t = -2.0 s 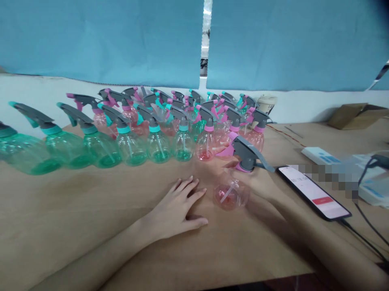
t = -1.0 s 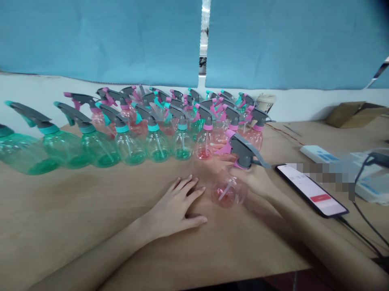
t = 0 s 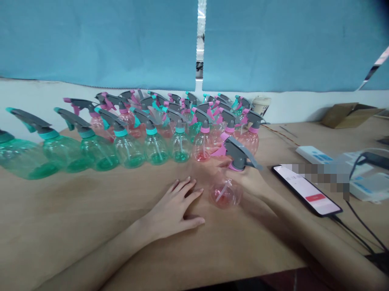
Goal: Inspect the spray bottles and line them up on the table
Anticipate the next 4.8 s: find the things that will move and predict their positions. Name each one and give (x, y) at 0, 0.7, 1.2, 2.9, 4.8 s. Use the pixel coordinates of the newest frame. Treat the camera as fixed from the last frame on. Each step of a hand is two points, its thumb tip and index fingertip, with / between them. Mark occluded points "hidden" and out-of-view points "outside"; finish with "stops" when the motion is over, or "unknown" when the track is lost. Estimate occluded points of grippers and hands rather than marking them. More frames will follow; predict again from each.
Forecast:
pink spray bottle with grey trigger head: (229, 185) (227, 186) (230, 187) (269, 137) hidden
left hand: (204, 223)/(202, 192) (204, 223)/(201, 192) (214, 211)/(209, 181) (249, 185)/(248, 167) unknown
right hand: (223, 170)/(223, 167) (221, 168)/(221, 168) (220, 178)/(223, 167) (269, 141)/(278, 129) (61, 213)/(77, 189)

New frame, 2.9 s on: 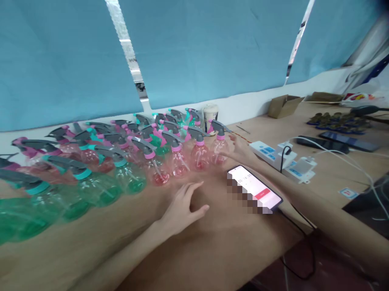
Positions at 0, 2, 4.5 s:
pink spray bottle with grey trigger head: (219, 148) hidden (198, 166)
right hand: (219, 153)/(226, 138) outside (165, 234)/(163, 201)

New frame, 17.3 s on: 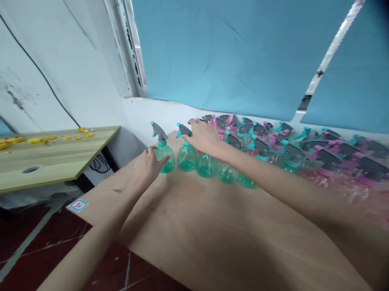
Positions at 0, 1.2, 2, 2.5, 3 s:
green spray bottle with grey trigger head: (165, 155) (167, 148) stops
green spray bottle with grey trigger head: (187, 154) (213, 204) (285, 226) hidden hidden
left hand: (169, 155)/(156, 149) (228, 202)/(210, 164) (329, 216)/(334, 194) unknown
right hand: (184, 136)/(190, 125) (221, 180)/(220, 171) (360, 215)/(341, 211) (320, 241)/(302, 208) (322, 241)/(303, 209)

